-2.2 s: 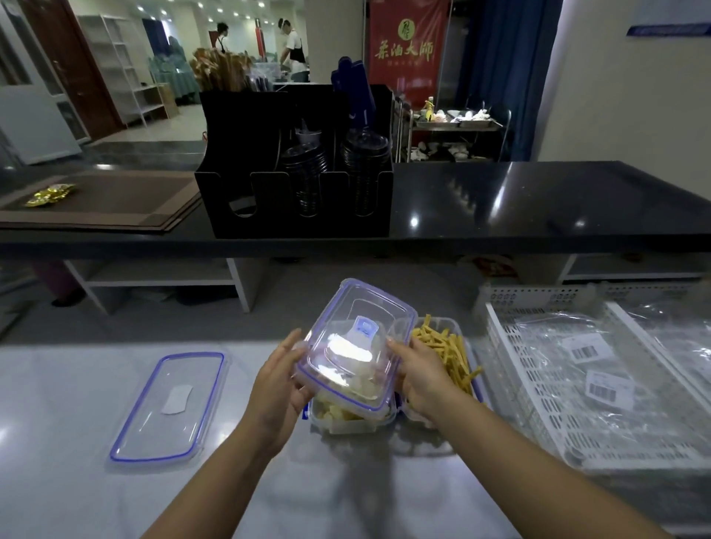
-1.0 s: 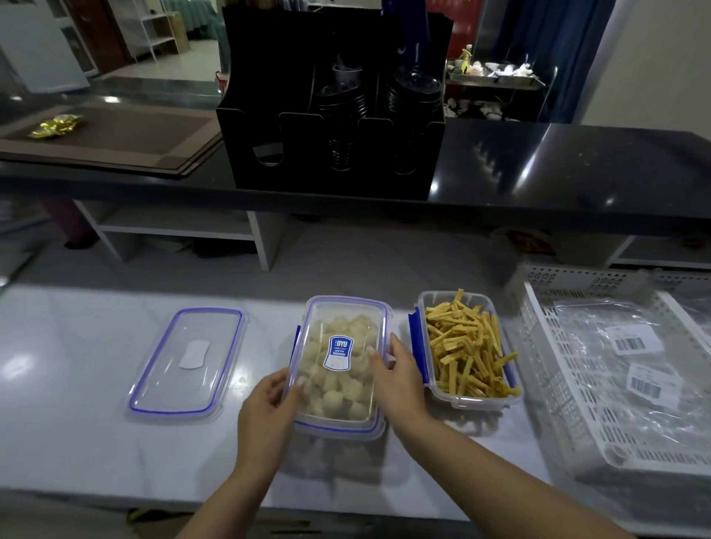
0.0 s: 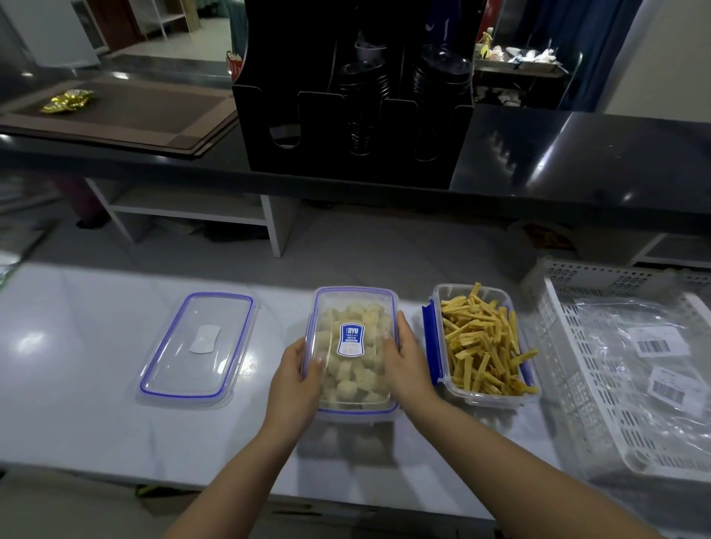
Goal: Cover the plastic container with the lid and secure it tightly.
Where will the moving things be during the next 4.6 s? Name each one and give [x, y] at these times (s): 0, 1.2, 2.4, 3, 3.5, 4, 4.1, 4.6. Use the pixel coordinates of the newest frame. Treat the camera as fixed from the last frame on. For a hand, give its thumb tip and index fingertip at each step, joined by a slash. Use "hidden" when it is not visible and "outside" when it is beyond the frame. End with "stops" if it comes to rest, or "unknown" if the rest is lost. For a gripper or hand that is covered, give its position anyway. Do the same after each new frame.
left hand: [322, 353]/[319, 340] [326, 344]/[326, 330] [322, 334]/[320, 322] [312, 338]/[308, 325] [325, 327]/[326, 324] [327, 329]/[317, 310] [329, 332]/[324, 298] [376, 339]/[354, 298]

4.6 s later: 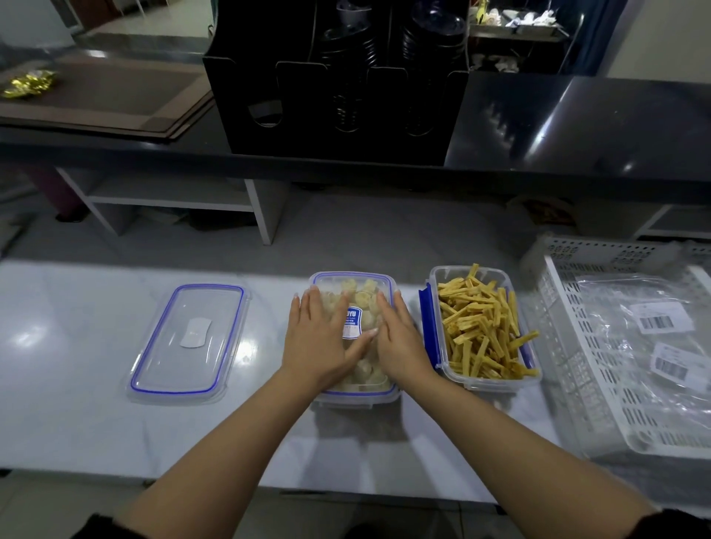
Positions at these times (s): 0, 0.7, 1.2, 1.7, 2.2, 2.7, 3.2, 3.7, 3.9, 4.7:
clear plastic lid with blue rim: [351, 332] [349, 333] [350, 333] [350, 332] [349, 331] [349, 330] [349, 329] [349, 328] [347, 325] [321, 294]
plastic container of pale round food pieces: [352, 345] [351, 345] [351, 345] [349, 344] [349, 343] [350, 343] [349, 342] [350, 340] [347, 337] [320, 306]
left hand: [371, 326]/[347, 284] [386, 347]/[362, 290] [382, 344]/[362, 291] [357, 329]/[344, 284] [322, 303]/[315, 277] [312, 320]/[315, 339] [310, 317]/[316, 316] [308, 321]/[318, 309] [308, 323]/[319, 309] [288, 286]/[282, 277]
right hand: [375, 316]/[377, 287] [378, 317]/[414, 308] [389, 322]/[393, 305] [365, 327]/[376, 282] [314, 335]/[328, 296] [311, 341]/[319, 302] [312, 341]/[321, 302] [314, 341]/[321, 301] [311, 336]/[319, 297] [311, 311]/[321, 268]

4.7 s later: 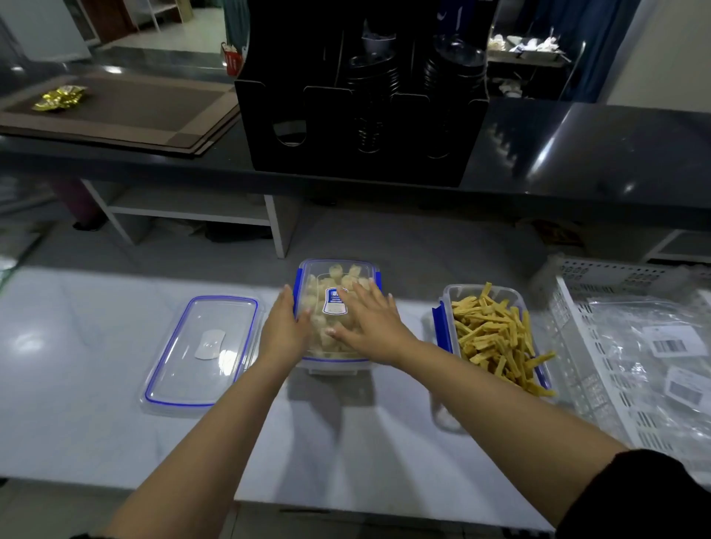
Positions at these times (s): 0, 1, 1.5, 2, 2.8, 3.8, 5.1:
clear plastic lid with blue rim: [206, 349] [206, 349] [206, 349] [206, 349] [219, 331] [511, 361] [482, 352]
plastic container of fries: [493, 342] [499, 349] [465, 367] stops
left hand: [306, 300]/[298, 291] [472, 357]/[465, 335] [438, 380]/[437, 351] [269, 381]/[264, 354] [227, 359]/[225, 364] [482, 375]/[499, 363] [464, 378]/[458, 365]
right hand: [328, 326]/[338, 284] [563, 329]/[529, 340] [527, 353]/[491, 346] [518, 343]/[486, 340] [518, 341]/[483, 341] [548, 367]/[545, 345] [522, 356]/[513, 328]

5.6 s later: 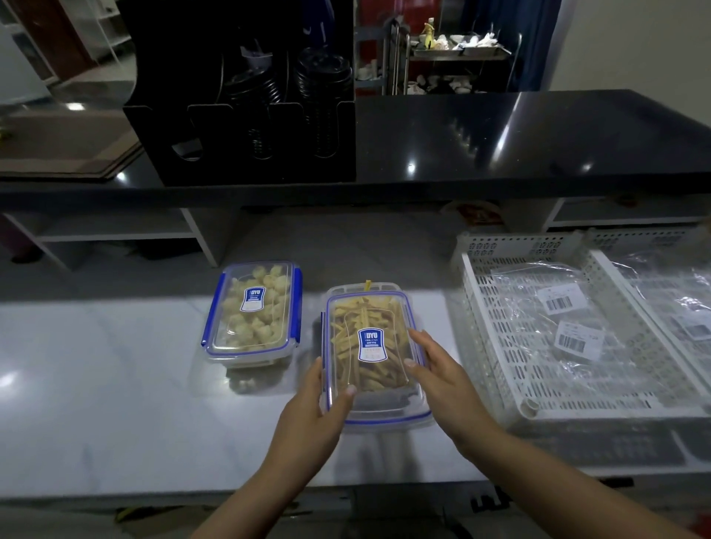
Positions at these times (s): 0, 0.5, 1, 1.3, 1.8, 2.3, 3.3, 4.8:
clear plastic lid with blue rim: [373, 355] [374, 379] [386, 425] [393, 436] [388, 392] [378, 367] [381, 366] [353, 375]
left hand: [355, 381]/[345, 349] [354, 411]/[337, 372] [367, 464]/[346, 427] [375, 474]/[357, 437] [369, 421]/[359, 394] [358, 393]/[346, 360] [361, 392]/[354, 366] [333, 405]/[324, 379]
right hand: [406, 358]/[404, 327] [408, 386]/[403, 349] [422, 433]/[414, 389] [427, 442]/[416, 398] [418, 390]/[411, 361] [406, 365]/[401, 343] [413, 359]/[404, 337] [378, 365]/[374, 341]

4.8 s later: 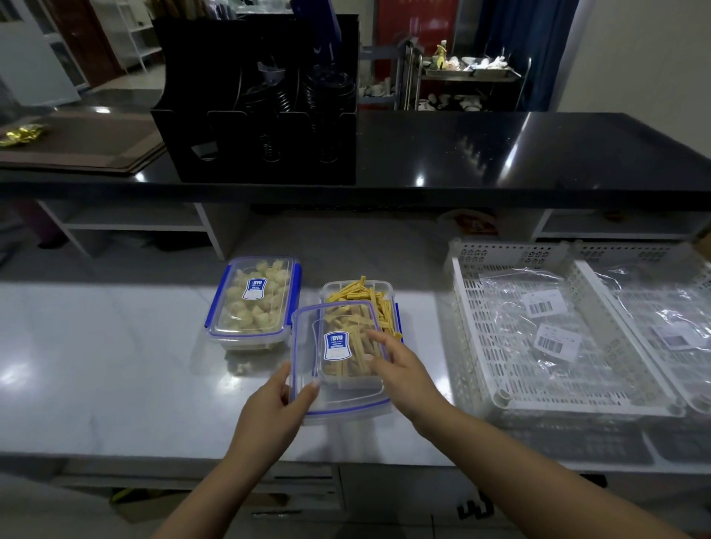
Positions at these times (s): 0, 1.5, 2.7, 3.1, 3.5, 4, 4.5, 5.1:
clear plastic lid with blue rim: [339, 356] [361, 323] stops
left hand: [319, 382]/[313, 359] [346, 339]/[335, 325] [343, 333]/[327, 308] [346, 332]/[331, 300] [364, 320]/[343, 296] [383, 323]/[382, 293] stops
right hand: [363, 348]/[361, 327] [386, 320]/[381, 304] [378, 334]/[389, 305] [374, 335]/[387, 305] [375, 336]/[388, 306] [379, 340]/[389, 310] [386, 338]/[408, 318] [388, 334]/[398, 311]

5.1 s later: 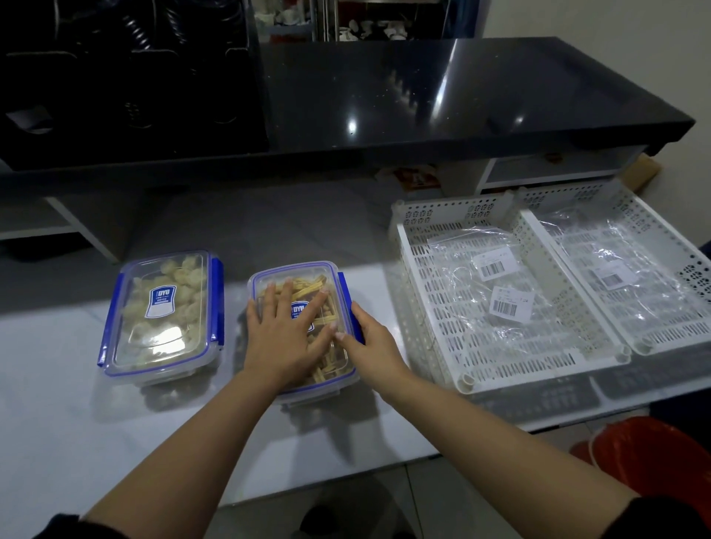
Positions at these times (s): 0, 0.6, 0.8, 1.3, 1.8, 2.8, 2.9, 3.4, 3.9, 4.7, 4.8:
clear plastic lid with blue rim: [161, 311] [161, 311] [161, 311] [161, 311] [161, 311] [161, 311] [161, 311] [161, 311] [161, 311] [185, 328] [189, 334]
plastic container of pale round food pieces: [166, 323] [166, 323] [166, 323] [166, 323] [166, 323] [166, 323] [166, 323] [166, 323] [166, 323] [188, 339] [192, 345]
plastic container of fries: [303, 337] [301, 337] [300, 338] [299, 341] [298, 337] [296, 339] [296, 338] [296, 339] [296, 339] [292, 330] [295, 326]
left hand: [330, 321]/[321, 285] [330, 322]/[320, 285] [319, 315]/[315, 284] [275, 312]/[279, 279] [261, 314]/[255, 290] [265, 338]/[255, 305] [269, 338]/[257, 304] [265, 336]/[264, 310] [265, 330]/[267, 317] [222, 345]/[209, 300] [228, 352]/[214, 305]
right hand: [337, 330]/[345, 299] [339, 326]/[346, 296] [333, 338]/[328, 296] [275, 332]/[281, 294] [263, 346]/[275, 298] [266, 340]/[264, 303] [269, 339]/[264, 303] [261, 344]/[260, 304] [263, 340]/[264, 301] [286, 385]/[303, 315] [286, 377]/[304, 309]

